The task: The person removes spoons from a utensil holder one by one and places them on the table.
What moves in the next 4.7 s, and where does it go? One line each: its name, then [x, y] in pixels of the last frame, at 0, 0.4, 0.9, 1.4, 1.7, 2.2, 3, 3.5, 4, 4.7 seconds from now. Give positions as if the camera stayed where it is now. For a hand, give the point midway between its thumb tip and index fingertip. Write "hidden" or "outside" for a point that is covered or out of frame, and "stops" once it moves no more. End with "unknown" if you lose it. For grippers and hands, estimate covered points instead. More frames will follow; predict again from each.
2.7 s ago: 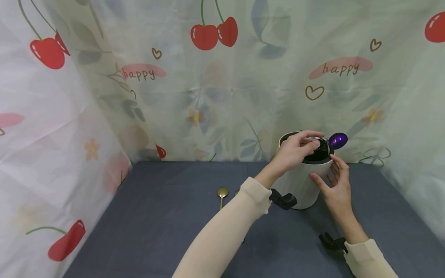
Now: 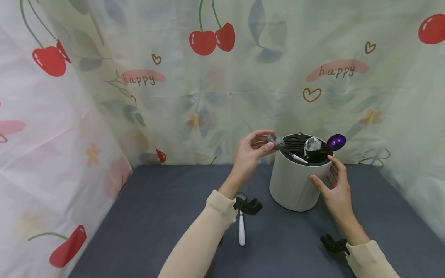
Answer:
silver spoon with white handle: [288, 152] [275, 150] [260, 145] [230, 152] [212, 156] [195, 183] [202, 210] stops
left hand: [272, 138] [252, 140] [236, 137] [206, 141] [190, 145] [187, 154] [206, 182] [205, 186] [206, 190] [202, 185]

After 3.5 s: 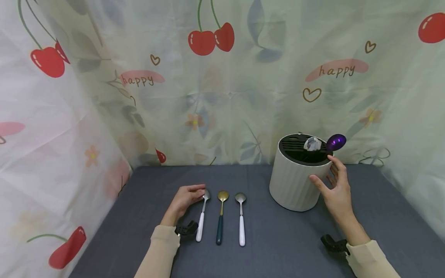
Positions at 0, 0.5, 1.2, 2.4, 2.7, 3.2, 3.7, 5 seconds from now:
left hand: [205, 187] [206, 191] [202, 185] [217, 171] [218, 169] [237, 160] [258, 143] [307, 134]

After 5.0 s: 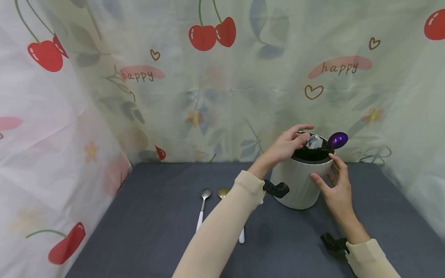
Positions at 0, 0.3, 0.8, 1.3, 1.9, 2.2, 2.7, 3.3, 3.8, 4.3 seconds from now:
slim all-steel spoon: [312, 142] [314, 145] [318, 153] [305, 143] [281, 147] [278, 147] [263, 147] [230, 155] [199, 157] [178, 160]
left hand: [309, 132] [313, 138] [313, 149] [297, 137] [259, 132] [253, 136] [236, 142] [208, 145] [191, 147] [177, 150]

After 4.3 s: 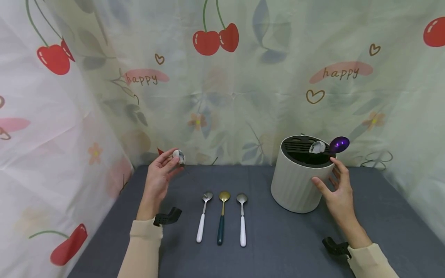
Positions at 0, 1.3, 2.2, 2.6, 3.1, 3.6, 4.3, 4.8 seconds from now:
slim all-steel spoon: [181, 162] [187, 206] [187, 210] stops
left hand: [180, 152] [193, 181] [194, 187] [193, 187] [193, 187] [191, 179] [200, 162] [220, 150]

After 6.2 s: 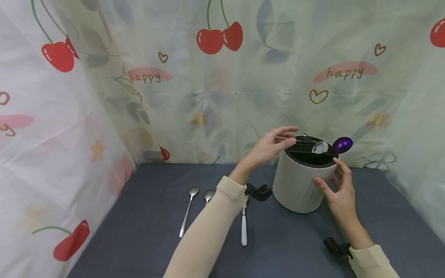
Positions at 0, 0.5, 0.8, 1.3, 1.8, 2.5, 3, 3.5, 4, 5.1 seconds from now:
silver spoon with thin cream handle: [320, 148] [320, 148] [320, 148] [320, 147] [321, 148] [316, 146] [295, 148] [289, 149] [277, 147] [246, 142]
left hand: [294, 134] [315, 134] [320, 138] [319, 145] [321, 145] [314, 142] [292, 141] [278, 134] [257, 135] [221, 132]

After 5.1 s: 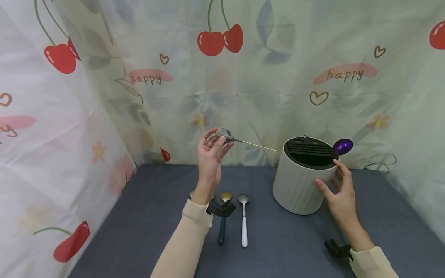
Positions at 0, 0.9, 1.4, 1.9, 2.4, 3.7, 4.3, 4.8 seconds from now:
silver spoon with thin cream handle: [246, 143] [209, 158] [197, 160] [178, 168] [172, 192] [173, 209] stops
left hand: [221, 133] [200, 135] [189, 139] [176, 144] [179, 164] [181, 184] [180, 186] [178, 181]

